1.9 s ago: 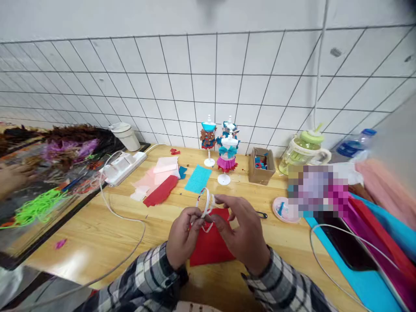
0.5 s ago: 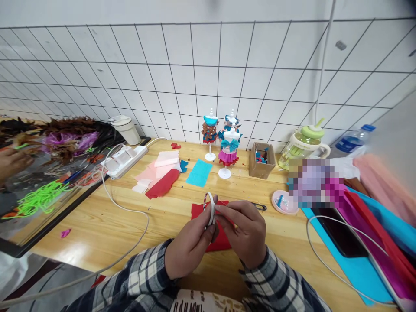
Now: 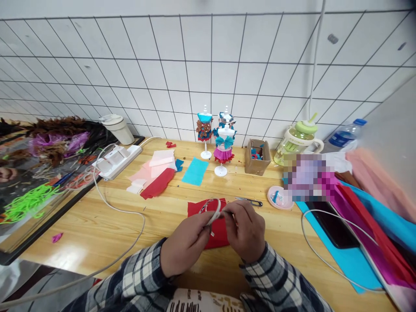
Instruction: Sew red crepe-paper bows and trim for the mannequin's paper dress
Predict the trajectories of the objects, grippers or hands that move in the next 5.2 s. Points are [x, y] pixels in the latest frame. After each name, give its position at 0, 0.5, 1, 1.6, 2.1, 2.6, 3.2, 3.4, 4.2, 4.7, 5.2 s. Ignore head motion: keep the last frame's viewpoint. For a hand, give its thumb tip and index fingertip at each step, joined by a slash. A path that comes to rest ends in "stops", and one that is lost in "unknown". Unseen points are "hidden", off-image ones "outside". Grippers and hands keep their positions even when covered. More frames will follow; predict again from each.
thin white tape roll: [211, 212] [207, 215] [212, 219] [206, 208] [205, 213] [211, 214] [212, 215] [212, 216] [171, 182] stops
black thread snips: [252, 202] [252, 202] [252, 202] [252, 202] [249, 202] [225, 212] [223, 214] [221, 215] [239, 218] [235, 218] [263, 209]
left hand: [211, 227]/[222, 218] [210, 221]/[207, 234] [215, 224]/[213, 237] [214, 222]/[208, 229] [206, 210]/[208, 222] [214, 213]/[212, 227] [215, 216]/[216, 228] [215, 218]/[217, 228] [199, 198]/[200, 189] [221, 209]/[219, 212] [216, 205]/[226, 207]
right hand: [226, 213]/[222, 212] [238, 212]/[233, 201] [227, 222]/[222, 213] [230, 214]/[228, 220] [250, 202]/[249, 203] [226, 216]/[222, 218] [224, 218]/[221, 219] [222, 218]/[220, 220] [235, 223]/[238, 217] [234, 221]/[237, 218] [235, 213]/[232, 209]

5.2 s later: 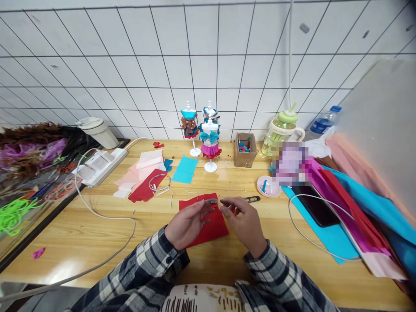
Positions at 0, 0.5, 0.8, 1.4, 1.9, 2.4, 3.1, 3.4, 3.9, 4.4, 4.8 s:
small red crepe-paper bow: [230, 211] [230, 211] [230, 211] [227, 215] [213, 217] [209, 215] [208, 216] [207, 216] [209, 219] [212, 220] [206, 220]
left hand: [204, 200]/[214, 201] [220, 226]/[218, 198] [215, 220]/[215, 198] [217, 219]/[217, 202] [216, 222]/[214, 224] [213, 219]/[210, 220] [213, 221]/[210, 222] [213, 220]/[211, 223] [215, 223]/[212, 226] [216, 223]/[215, 224] [216, 224]/[212, 230]
right hand: [223, 207]/[221, 203] [227, 204]/[227, 207] [239, 209]/[241, 190] [236, 213]/[249, 185] [225, 217]/[224, 186] [221, 218]/[218, 217] [219, 222]/[215, 219] [223, 224]/[211, 217] [221, 221]/[218, 221] [222, 223]/[221, 225] [220, 229]/[211, 224]

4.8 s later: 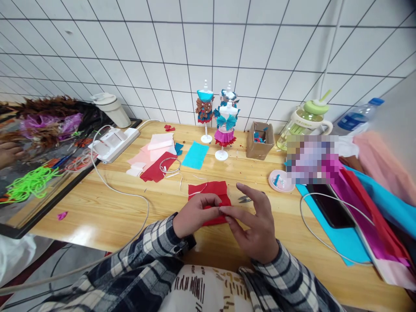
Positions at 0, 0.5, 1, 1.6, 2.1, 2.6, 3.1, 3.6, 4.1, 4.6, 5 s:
small red crepe-paper bow: [222, 204] [224, 204] [226, 199] [223, 197] [220, 190] [226, 136] [238, 110] [236, 114] [235, 116] [236, 115] [239, 114]
mini mannequin with magenta paper skirt: [226, 131] [226, 131] [226, 131] [226, 131] [226, 131] [227, 130] [228, 129] [232, 131] stops
left hand: [228, 210]/[222, 215] [226, 211]/[222, 213] [224, 200]/[222, 200] [221, 195]/[220, 197] [216, 188]/[216, 188] unknown
right hand: [231, 215]/[224, 209] [237, 214]/[230, 208] [231, 204]/[230, 201] [226, 198]/[227, 199] [223, 191]/[224, 191] [232, 140]/[232, 141] [241, 116]/[240, 118] [241, 116]/[240, 120] [240, 118]/[240, 122] [241, 117]/[242, 122] [244, 117]/[246, 117]

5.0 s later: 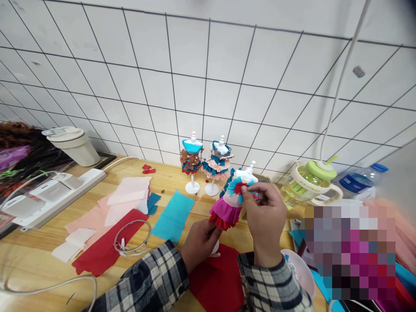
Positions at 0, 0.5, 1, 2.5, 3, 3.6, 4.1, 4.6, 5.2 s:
small red crepe-paper bow: [240, 188] [235, 188] [239, 183] [255, 184] [254, 184] [214, 186] [210, 190] [211, 197] [211, 197]
mini mannequin with magenta paper skirt: [231, 200] [229, 199] [225, 196] [229, 196] [230, 196] [212, 195] [209, 198] [210, 205] [210, 205]
square red crepe-paper sheet: [216, 278] [216, 278] [216, 278] [216, 278] [216, 278] [217, 271] outside outside outside
left hand: [220, 227]/[219, 236] [221, 226]/[218, 236] [217, 223]/[215, 234] [218, 223]/[214, 235] [218, 224]/[215, 235] [209, 209]/[212, 211] [208, 210]/[209, 211] [173, 260]/[178, 248] [111, 240]/[110, 238]
right hand: [246, 188]/[248, 187] [238, 191]/[236, 185] [240, 190]/[241, 187] [239, 190]/[237, 180] [241, 191]/[243, 175] [200, 310]/[202, 282] outside outside outside

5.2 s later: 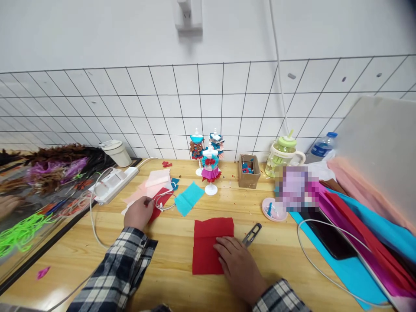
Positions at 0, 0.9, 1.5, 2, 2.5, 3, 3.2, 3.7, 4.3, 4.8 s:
black thread snips: [252, 235] [246, 224] [238, 226] [245, 234] [258, 239] stops
square red crepe-paper sheet: [212, 245] [223, 240] [211, 233] [219, 223] [207, 236] [208, 236] [210, 236] [209, 235] [209, 248] [204, 241]
left hand: [154, 202]/[152, 203] [213, 227]/[210, 227] [204, 215]/[202, 206] [204, 227]/[208, 226] [204, 250]/[206, 248] [197, 251]/[200, 242] [198, 241]/[199, 228] [200, 249]/[203, 244] [193, 245]/[203, 244] [191, 233]/[189, 214]
right hand: [225, 256]/[214, 245] [239, 229]/[239, 221] [227, 227]/[231, 206] [239, 226]/[237, 217] [225, 264]/[221, 234] [229, 249]/[219, 239] [225, 243]/[222, 225] [221, 235]/[222, 218] [216, 251]/[214, 248] [206, 237]/[207, 238]

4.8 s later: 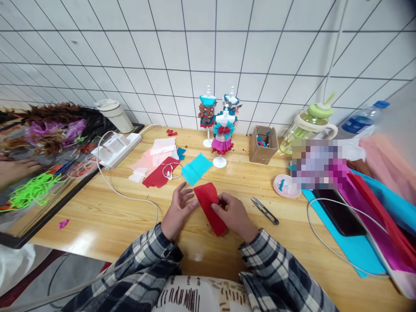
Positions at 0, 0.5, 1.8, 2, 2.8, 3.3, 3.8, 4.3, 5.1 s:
black thread snips: [265, 211] [265, 209] [229, 193] [226, 197] [223, 196] stops
square red crepe-paper sheet: [211, 208] [218, 189] [212, 195] [213, 197] [215, 200] [215, 201] [217, 202] [217, 204] [218, 207]
left hand: [199, 200]/[196, 183] [216, 181]/[216, 180] [216, 185]/[213, 182] [218, 187]/[215, 185] [220, 190]/[218, 189] [221, 191]/[218, 189] [223, 193]/[221, 191] [224, 195]/[222, 192] [223, 192]/[223, 191]
right hand: [214, 205]/[214, 206] [268, 202]/[273, 200] [231, 197]/[225, 196] [223, 200]/[222, 199] [223, 200]/[222, 203] stops

